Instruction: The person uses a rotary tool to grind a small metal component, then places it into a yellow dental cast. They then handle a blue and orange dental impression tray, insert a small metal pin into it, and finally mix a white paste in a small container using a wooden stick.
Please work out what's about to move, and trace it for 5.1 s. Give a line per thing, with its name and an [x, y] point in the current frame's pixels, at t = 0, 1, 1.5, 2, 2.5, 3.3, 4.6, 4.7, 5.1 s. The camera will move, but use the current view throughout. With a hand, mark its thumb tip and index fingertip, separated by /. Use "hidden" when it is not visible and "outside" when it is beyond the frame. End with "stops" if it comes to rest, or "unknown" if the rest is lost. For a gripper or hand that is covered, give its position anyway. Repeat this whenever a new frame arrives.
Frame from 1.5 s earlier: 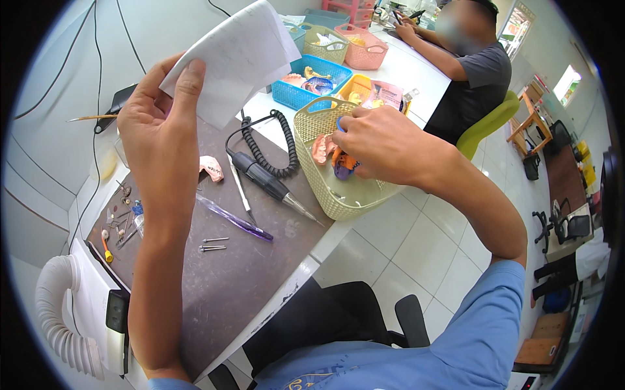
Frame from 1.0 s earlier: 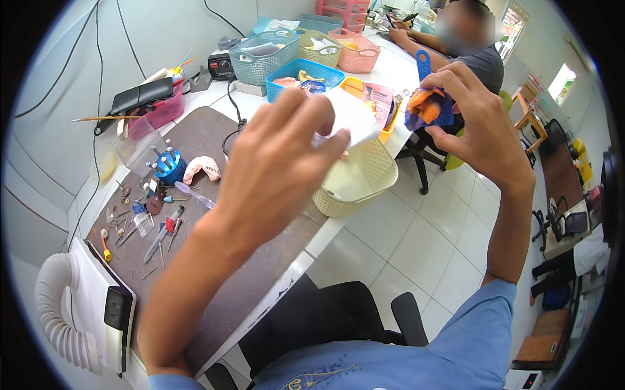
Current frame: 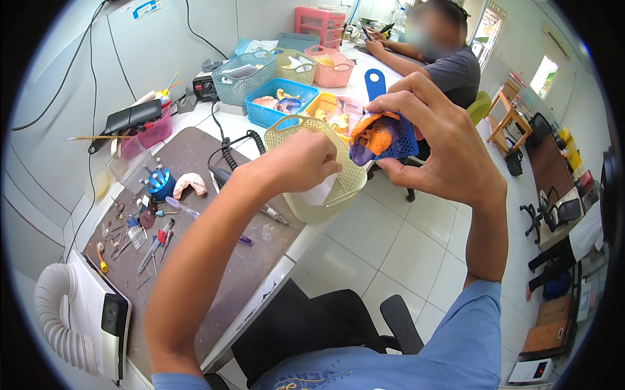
folded white paper slip: [317, 190] [302, 171] stops
blue tray with orange and purple impression: [381, 135] [178, 303] [181, 305] [182, 305] [183, 305] [180, 308] [164, 312] stops
pink dental cast: hidden hidden hidden hidden hidden hidden [291, 163] [291, 162] [296, 103]
left hand: [338, 168]/[322, 166] [161, 305]/[166, 281] [162, 310]/[171, 288] [166, 314]/[169, 289] [171, 316]/[169, 290] [173, 322]/[172, 296] [172, 322]/[162, 300] stops
right hand: [391, 160]/[378, 111] [208, 316]/[175, 276] [205, 339]/[177, 275] [207, 346]/[177, 270] [207, 345]/[179, 268] [205, 345]/[179, 273] [304, 151]/[298, 146] [303, 146]/[298, 143] [313, 98]/[305, 86]

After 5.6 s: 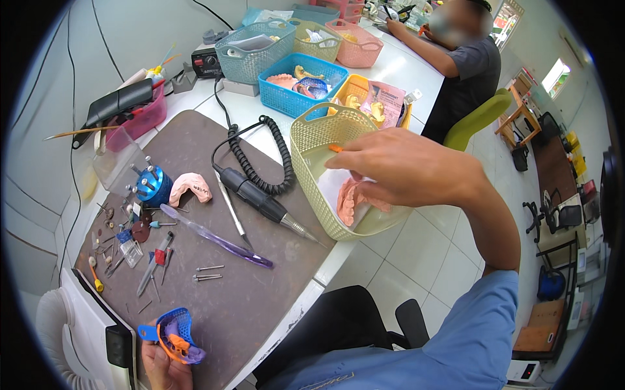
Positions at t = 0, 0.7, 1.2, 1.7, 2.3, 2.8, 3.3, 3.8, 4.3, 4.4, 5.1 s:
folded white paper slip: [334, 187] [334, 133] [319, 170] [340, 174] stops
blue tray with orange and purple impression: [176, 337] [171, 339] [166, 337] [167, 349] [179, 330] stops
pink dental cast: [355, 199] [365, 145] [337, 169] [331, 155] [336, 175] stops
small clear zip bag: hidden hidden hidden hidden [347, 192] [292, 330] [260, 331] [253, 314] [256, 326] [250, 321] [251, 316]
left hand: [159, 346]/[154, 319] [179, 353]/[160, 315] [146, 350]/[140, 318] [159, 361]/[148, 335] [166, 343]/[136, 316] [242, 368]/[208, 347] [257, 333]/[245, 333] [264, 330]/[248, 330] [249, 326]/[245, 325] [246, 326]/[243, 326] [245, 319]/[241, 323]
right hand: [365, 184]/[345, 163] [356, 138]/[359, 116] [329, 160]/[333, 143] [349, 205]/[344, 197] [350, 186]/[339, 169] [295, 314]/[309, 300] [269, 322]/[254, 320] [265, 312]/[264, 306] [262, 326]/[262, 318] [259, 327]/[260, 320] [260, 312]/[250, 311]

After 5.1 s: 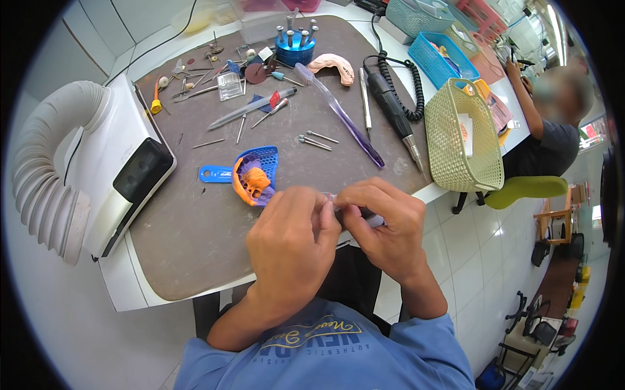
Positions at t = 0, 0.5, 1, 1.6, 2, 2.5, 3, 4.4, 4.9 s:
small clear zip bag: [335, 204] [339, 200] [333, 198] [329, 199] [328, 198] [325, 204] [320, 204] [251, 175] [254, 95]
small gold metal implant pin: hidden [318, 199] [321, 200] [321, 201] [321, 200] [321, 204] hidden [342, 183] [325, 192]
left hand: [325, 205]/[320, 206] [323, 208]/[314, 171] [311, 200]/[312, 202] [309, 202]/[296, 177] [309, 212]/[295, 174] [314, 209]/[311, 206] [320, 206]/[317, 200] [263, 171]/[251, 152] [302, 207]/[309, 191]
right hand: [346, 204]/[341, 197] [365, 200]/[358, 192] [359, 200]/[352, 193] [354, 203]/[346, 193] [354, 202]/[347, 192] [350, 210]/[341, 199] [343, 212]/[338, 197] [351, 177]/[352, 176] [328, 187]/[329, 186]

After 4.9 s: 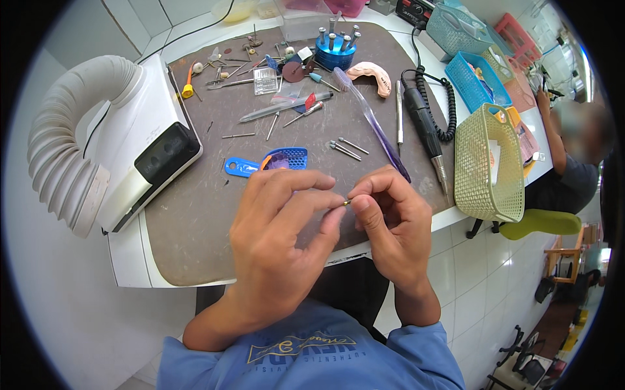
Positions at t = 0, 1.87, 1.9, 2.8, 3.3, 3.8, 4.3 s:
small gold metal implant pin: [347, 202] [305, 219] [303, 219] [221, 187] [255, 204] [255, 208] [257, 214]
thin metal screwdriver: [305, 113] [305, 113] [305, 113] [299, 121] [334, 121] [277, 213] [270, 220]
left hand: [323, 214]/[331, 199] [283, 221]/[289, 211] [282, 222]/[288, 211] [225, 200]/[226, 188] [245, 216]/[244, 198] [245, 219]/[247, 203] [246, 222]/[248, 211]
right hand: [350, 197]/[352, 196] [309, 225]/[313, 211] [309, 223]/[312, 211] [329, 126]/[321, 116] [343, 135]/[334, 115] [299, 221]/[286, 207] [285, 231]/[280, 212]

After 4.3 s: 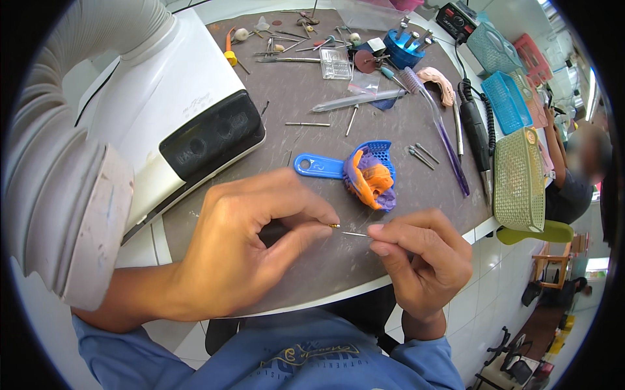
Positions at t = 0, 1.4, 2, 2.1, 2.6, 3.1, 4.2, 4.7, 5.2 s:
small gold metal implant pin: [334, 225] [336, 230] [334, 231] [335, 234] [338, 238] [337, 237] [346, 251] stops
thin metal screwdriver: [358, 234] [358, 234] [356, 236] [355, 237] [360, 242] [363, 240] [382, 253] [381, 253] hidden
left hand: [316, 234]/[325, 221] [313, 236]/[329, 227] [314, 237]/[327, 229] [313, 240]/[326, 229] [311, 242]/[328, 234] [316, 240]/[330, 233] [328, 263]/[333, 241] [325, 260]/[328, 249] [320, 258]/[325, 250]
right hand: [366, 245]/[373, 224] [366, 238]/[373, 223] [365, 241]/[371, 224] [363, 243]/[370, 223] [363, 249]/[381, 246] [363, 256]/[384, 238] [355, 254]/[357, 245] [353, 258]/[358, 248] [351, 258]/[354, 246]

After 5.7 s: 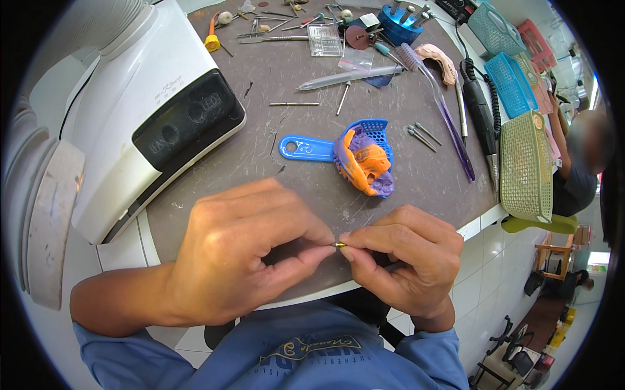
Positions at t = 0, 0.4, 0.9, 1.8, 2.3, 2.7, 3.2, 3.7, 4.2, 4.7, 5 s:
small gold metal implant pin: [339, 245] [340, 246] [338, 246] [340, 247] [336, 248] [338, 238] [337, 226] [328, 218] [329, 219] stops
thin metal screwdriver: hidden hidden hidden hidden hidden [367, 238] [408, 231] [365, 228] stops
left hand: [312, 251]/[315, 240] [313, 253]/[317, 241] [313, 252]/[317, 241] [307, 251]/[317, 240] [306, 250]/[315, 243] [308, 241]/[314, 232] [312, 233]/[311, 224] [304, 222]/[304, 216] [309, 224]/[305, 218] stops
right hand: [347, 249]/[349, 236] [346, 250]/[349, 237] [345, 249]/[349, 237] [350, 250]/[352, 238] [346, 250]/[350, 240] [348, 249]/[350, 230] [400, 246]/[400, 193] [383, 238]/[388, 226] [381, 237]/[386, 225] [381, 238]/[386, 225] [381, 240]/[384, 229]

